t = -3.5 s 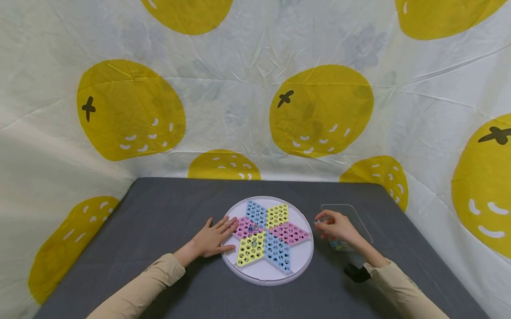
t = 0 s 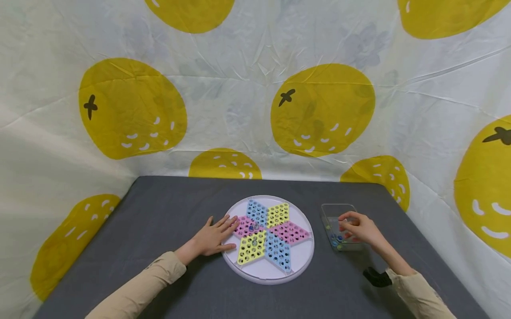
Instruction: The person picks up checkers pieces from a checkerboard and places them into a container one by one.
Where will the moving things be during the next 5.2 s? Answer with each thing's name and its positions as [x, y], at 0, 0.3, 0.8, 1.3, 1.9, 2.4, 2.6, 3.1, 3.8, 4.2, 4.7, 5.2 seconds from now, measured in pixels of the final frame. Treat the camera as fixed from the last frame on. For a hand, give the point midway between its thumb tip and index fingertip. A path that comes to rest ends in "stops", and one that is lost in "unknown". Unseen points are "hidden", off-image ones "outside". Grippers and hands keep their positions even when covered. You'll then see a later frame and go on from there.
right hand: [344, 222] [336, 223] [321, 224] [310, 225] [298, 226] [285, 229] [280, 231] [270, 230] [262, 229] stops

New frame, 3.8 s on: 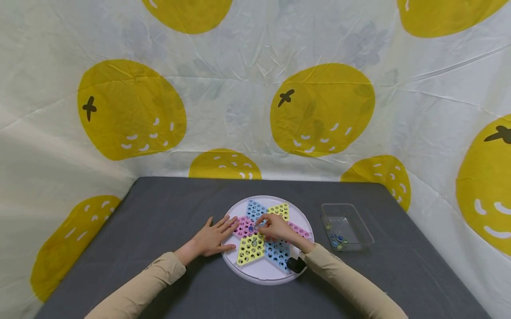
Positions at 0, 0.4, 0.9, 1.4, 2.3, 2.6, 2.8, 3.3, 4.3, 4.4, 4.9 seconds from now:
clear glass marble: [255, 227] [256, 227] [255, 227] [256, 228] [267, 227] [273, 228] [279, 228] [295, 225] [328, 221] [332, 220] [346, 220]
right hand: [262, 229] [260, 229] [261, 230] [261, 229] [272, 232] [279, 233] [285, 232] [301, 228] [334, 223] [338, 222] [353, 223]

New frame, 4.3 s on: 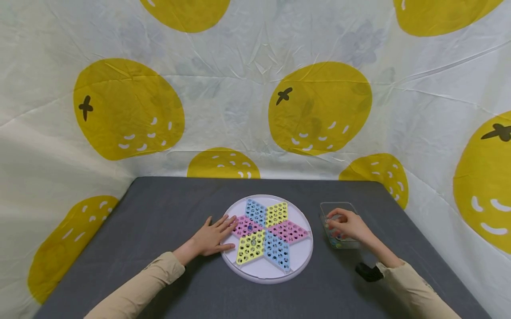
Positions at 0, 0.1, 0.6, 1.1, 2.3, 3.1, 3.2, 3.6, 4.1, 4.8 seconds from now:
clear glass marble: [327, 220] [331, 219] [345, 219] [349, 221] hidden hidden hidden hidden hidden hidden
right hand: [333, 221] [336, 220] [351, 221] [355, 223] [336, 218] [308, 219] [306, 220] [292, 225] [275, 231] [258, 240]

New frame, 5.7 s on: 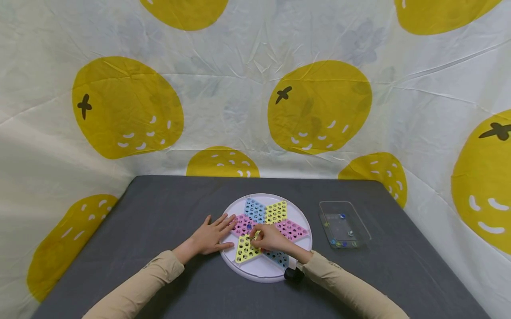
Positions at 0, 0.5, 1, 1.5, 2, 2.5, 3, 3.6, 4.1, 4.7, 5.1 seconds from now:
clear greenish glass marble: [252, 240] [252, 240] [252, 241] [261, 239] [280, 235] [303, 234] [316, 229] [327, 224] [340, 218] [346, 216] [347, 216]
right hand: [256, 244] [256, 244] [256, 243] [266, 242] [285, 238] [308, 237] [322, 232] [335, 227] [346, 219] [353, 217] [354, 218]

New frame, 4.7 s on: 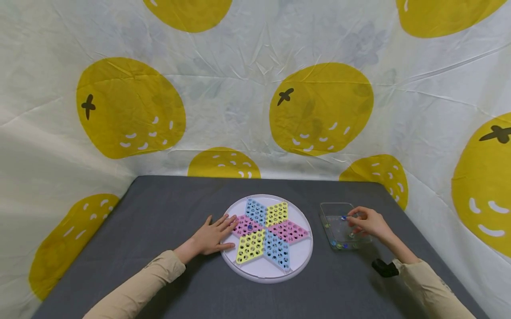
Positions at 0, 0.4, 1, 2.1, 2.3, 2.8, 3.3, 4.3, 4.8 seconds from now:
right hand: [353, 219] [354, 219] [346, 216] [300, 219] [291, 220] [271, 223] [259, 230] [254, 230] [255, 230]

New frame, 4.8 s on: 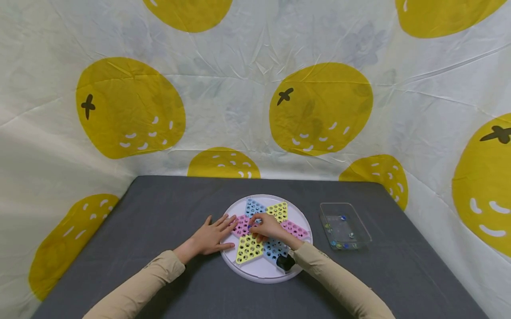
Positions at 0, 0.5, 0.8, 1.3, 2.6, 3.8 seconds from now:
dark blue glass marble: [249, 227] [251, 227] [257, 227] [271, 228] [324, 223] hidden
right hand: [254, 230] [256, 230] [262, 230] [277, 230] [331, 225] unknown

